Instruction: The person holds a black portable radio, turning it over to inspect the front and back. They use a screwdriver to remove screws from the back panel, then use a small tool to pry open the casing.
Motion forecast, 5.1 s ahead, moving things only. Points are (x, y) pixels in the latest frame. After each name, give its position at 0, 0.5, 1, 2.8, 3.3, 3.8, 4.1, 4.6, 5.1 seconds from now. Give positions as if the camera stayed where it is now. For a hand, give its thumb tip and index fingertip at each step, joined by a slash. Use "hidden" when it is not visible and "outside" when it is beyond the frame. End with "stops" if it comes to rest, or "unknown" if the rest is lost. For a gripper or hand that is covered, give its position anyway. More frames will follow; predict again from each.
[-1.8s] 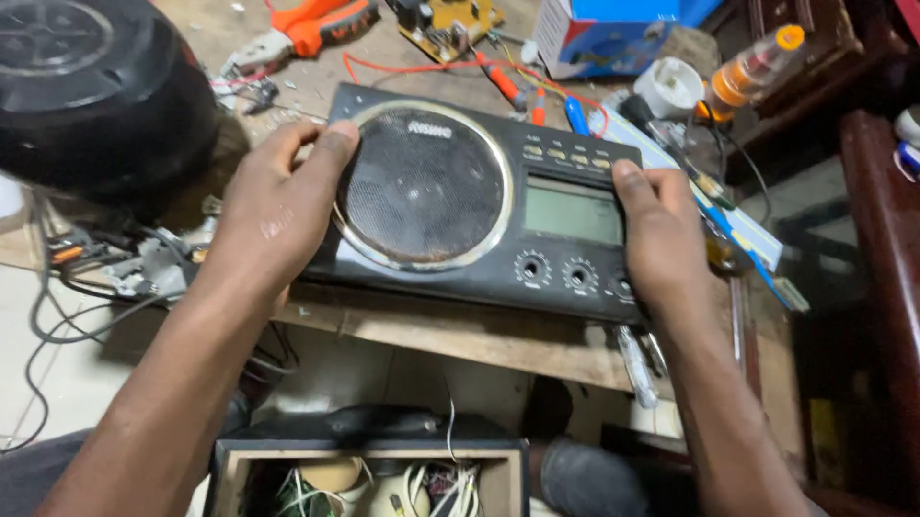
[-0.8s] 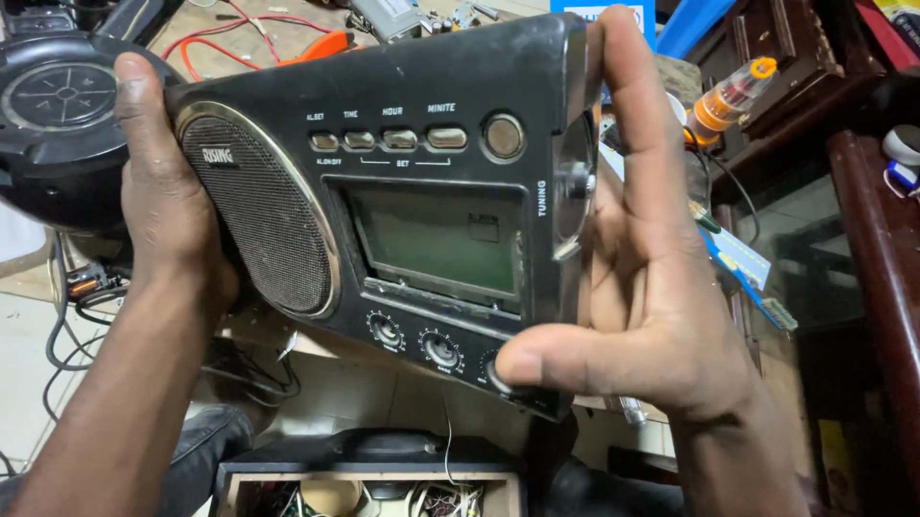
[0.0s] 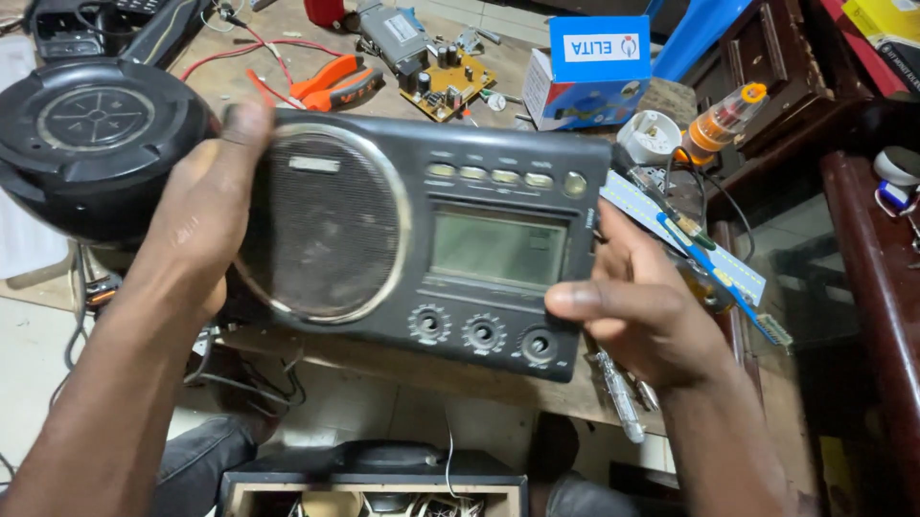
black portable radio: (417, 241) (453, 220) (372, 204) (370, 236) (363, 238) (371, 227) (374, 217) (435, 222) (428, 226)
left hand: (251, 100)/(306, 138) (326, 173)/(298, 170) (275, 143)/(258, 143) unknown
right hand: (559, 296)/(536, 190) (539, 283)/(537, 275) (495, 270)/(503, 303) (435, 234)/(462, 245) (423, 260)/(441, 241) (447, 266)/(446, 243) (450, 256)/(461, 253) (470, 224)/(453, 218) (462, 229)/(451, 204)

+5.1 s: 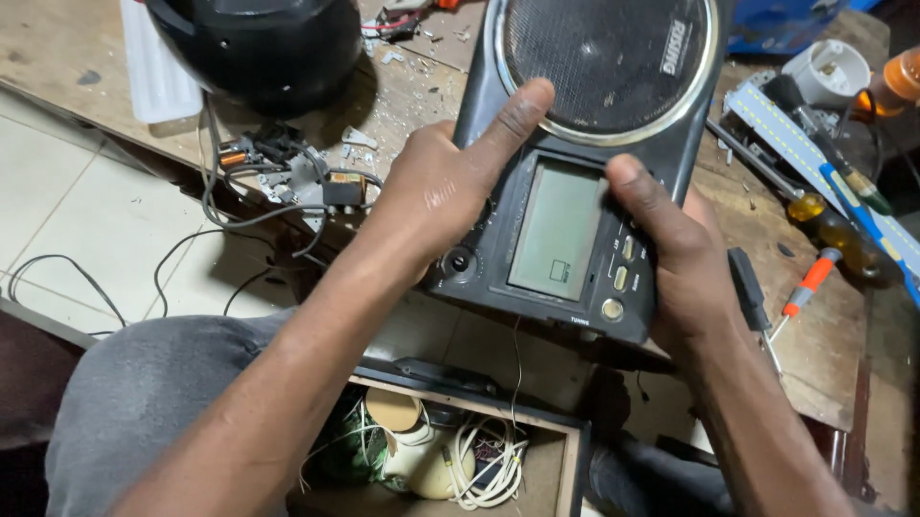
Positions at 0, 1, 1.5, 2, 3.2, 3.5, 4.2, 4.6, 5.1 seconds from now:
black portable radio: (575, 158) (545, 139) (583, 108) (586, 103) (562, 173) (556, 177) (592, 171) (613, 162) (596, 179)
left hand: (540, 90)/(500, 169) (507, 88)/(509, 152) (552, 161)/(519, 111) (561, 158)/(529, 121) (490, 39)/(446, 36) (474, 33)/(448, 43) (490, 36)/(446, 65) (482, 16)/(460, 30) (486, 41)/(450, 73)
right hand: (619, 167)/(589, 140) (585, 164)/(566, 165) (629, 113)/(609, 121) (622, 123)/(623, 117) (804, 177)/(739, 163) (762, 203)/(717, 187) (689, 263)/(769, 198) (764, 241)/(769, 206) (774, 239)/(780, 199)

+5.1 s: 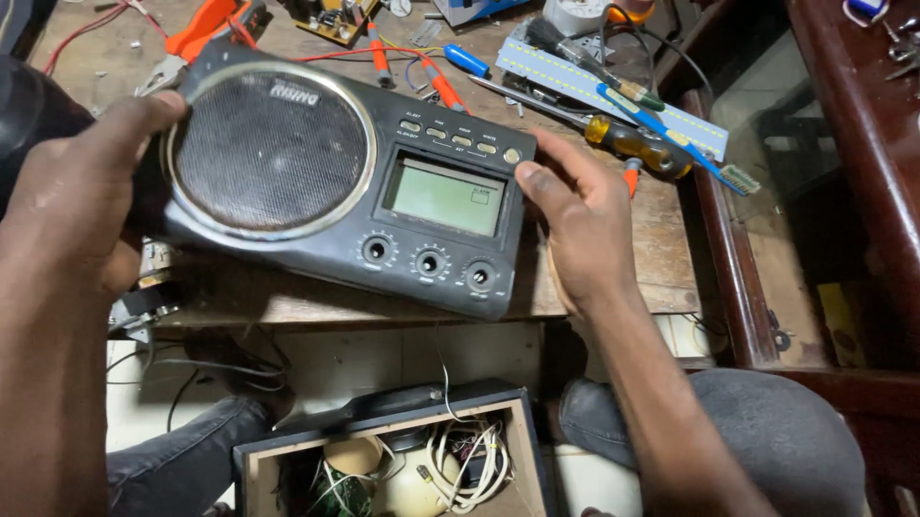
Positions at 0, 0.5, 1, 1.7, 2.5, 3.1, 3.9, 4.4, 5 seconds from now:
black portable radio: (352, 180) (358, 197) (346, 189) (338, 195) (346, 204) (351, 206) (350, 188) stops
left hand: (180, 98)/(171, 137) (203, 104)/(187, 159) (138, 103)/(211, 127) (162, 115)/(216, 112) (186, 155)/(212, 136) (197, 139)/(186, 142) (201, 124)/(228, 142) (195, 119)/(218, 130) (208, 133)/(221, 179)
right hand: (522, 171)/(525, 131) (513, 217)/(526, 166) (509, 217)/(516, 143) (514, 208)/(508, 167) (517, 237)/(515, 160) (524, 235)/(517, 162) (530, 260)/(530, 148) (527, 238)/(489, 191) (579, 203)/(481, 206)

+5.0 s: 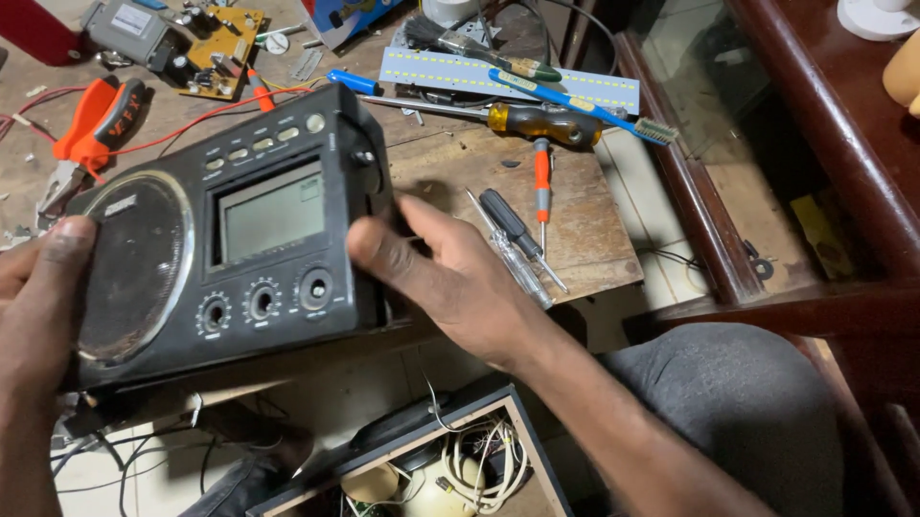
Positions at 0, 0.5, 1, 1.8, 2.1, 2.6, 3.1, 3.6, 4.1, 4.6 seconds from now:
black portable radio: (216, 244) (224, 235) (225, 237) (154, 275) (161, 275) (205, 283) (209, 283) (242, 277) (230, 276) (219, 291)
left hand: (77, 225)/(111, 265) (74, 226)/(102, 235) (89, 229)/(99, 212) outside/(24, 204) outside/(10, 194) outside/(46, 234) outside outside/(69, 245) outside/(29, 235) outside/(37, 245)
right hand: (364, 231)/(337, 235) (388, 219)/(358, 185) (346, 231)/(328, 208) (243, 388)/(272, 233) (253, 360)/(305, 198) (303, 305)/(335, 212) (347, 243)/(356, 177) (407, 207)/(398, 179) (411, 223)/(402, 186) (429, 208)/(406, 192)

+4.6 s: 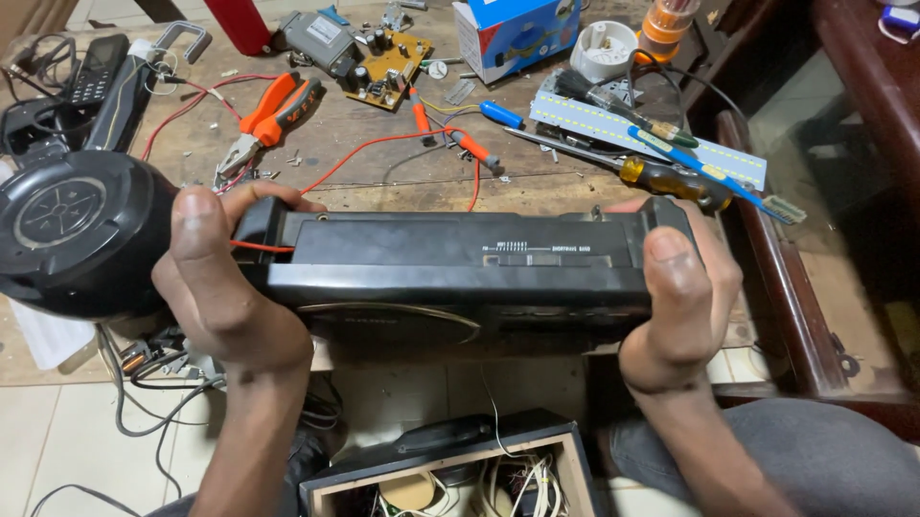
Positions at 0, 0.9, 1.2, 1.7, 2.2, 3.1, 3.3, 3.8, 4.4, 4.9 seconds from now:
black portable radio: (460, 273) (466, 240) (464, 226) (420, 234) (416, 230) (419, 223) (417, 227) (421, 225) (447, 224) (445, 229)
left hand: (195, 200)/(307, 205) (251, 256)/(275, 219) (223, 180)/(308, 144) (290, 204)/(282, 238) (332, 207)/(278, 170) (485, 245)/(507, 192) (490, 248)/(507, 192) (493, 249)/(511, 192) (482, 214)/(492, 193) (472, 229)/(480, 197)
right hand: (671, 240)/(608, 221) (738, 199)/(658, 186) (710, 145)/(691, 126) (545, 156)/(507, 186) (524, 173)/(573, 267) (570, 237)/(565, 258) (576, 243)/(571, 262) (578, 236)/(573, 231) (570, 192)/(579, 211) (575, 194)/(578, 207)

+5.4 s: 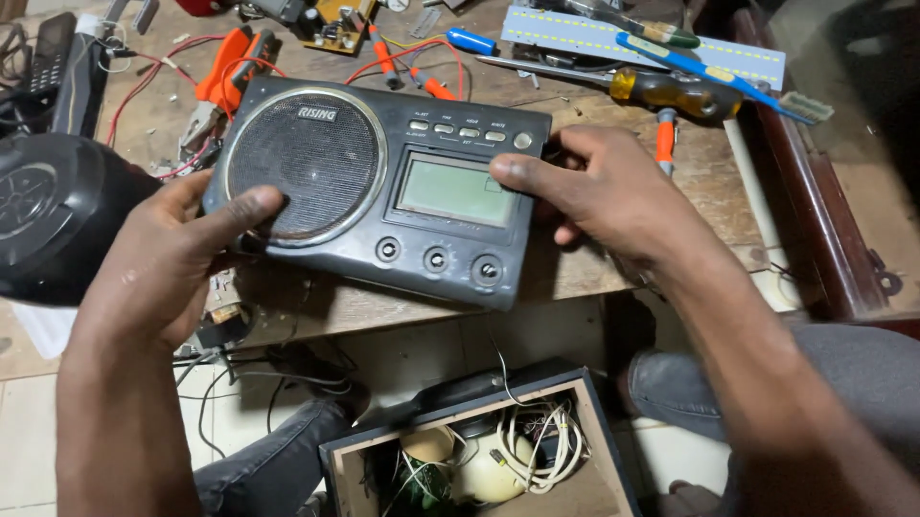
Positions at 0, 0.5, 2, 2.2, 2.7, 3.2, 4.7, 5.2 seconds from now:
black portable radio: (381, 190) (316, 149) (339, 224) (309, 231) (318, 234) (314, 233) (273, 222) (293, 192)
left hand: (270, 194)/(270, 179) (269, 263)/(240, 174) (250, 194)/(179, 122) (395, 167)/(323, 108) (423, 197)/(370, 125) (421, 196)/(369, 123) (306, 176)/(305, 167) (327, 170)/(330, 162)
right hand: (500, 158)/(511, 172) (512, 209)/(508, 42) (452, 326)/(429, 300) (387, 364)/(371, 340) (576, 89)/(581, 83) (614, 120)/(611, 131) unknown

